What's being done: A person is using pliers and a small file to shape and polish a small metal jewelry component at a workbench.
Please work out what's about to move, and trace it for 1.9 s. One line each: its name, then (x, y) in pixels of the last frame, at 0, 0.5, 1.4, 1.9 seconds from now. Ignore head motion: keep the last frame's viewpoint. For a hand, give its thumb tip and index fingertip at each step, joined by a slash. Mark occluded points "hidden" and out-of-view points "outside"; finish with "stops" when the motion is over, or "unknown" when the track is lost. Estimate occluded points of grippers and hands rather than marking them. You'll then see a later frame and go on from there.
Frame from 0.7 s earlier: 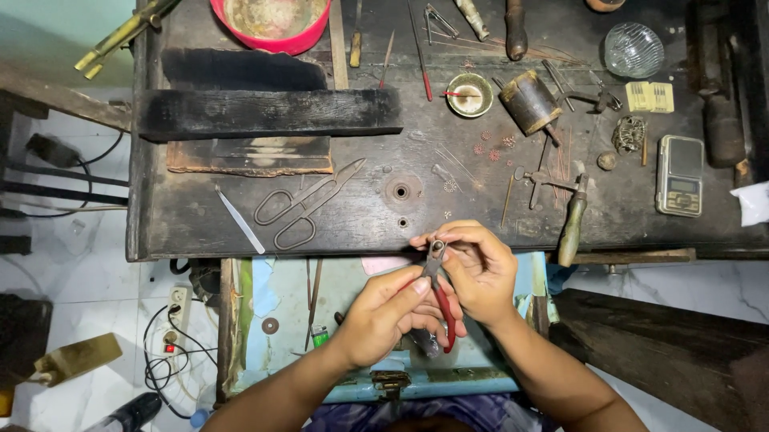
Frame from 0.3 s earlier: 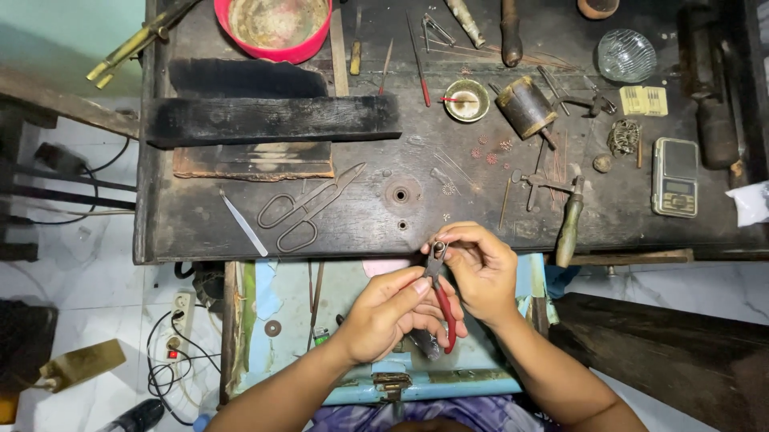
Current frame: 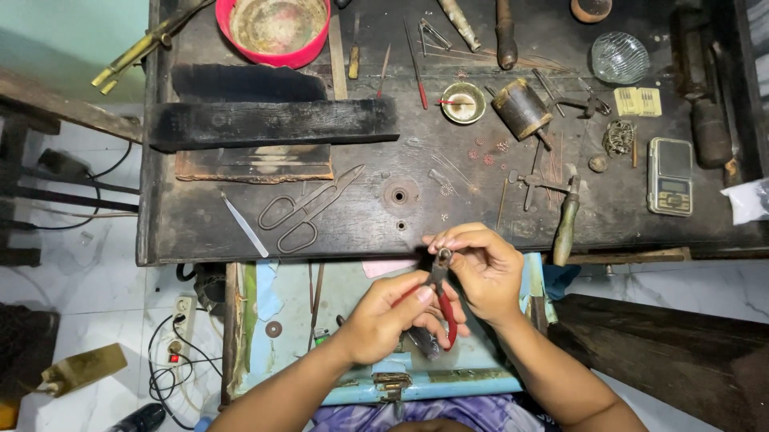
red-handled pliers: (442, 298) (385, 280) (387, 253) (418, 238)
small metal jewelry ring: (445, 254) (434, 276) (465, 250) (511, 199)
left hand: (430, 293)/(455, 300) (424, 289)/(410, 255) (408, 255)/(407, 244) (420, 247)/(422, 233)
right hand: (451, 252)/(450, 249) (444, 272)/(455, 255) (468, 246)/(475, 239) (511, 206)/(515, 199)

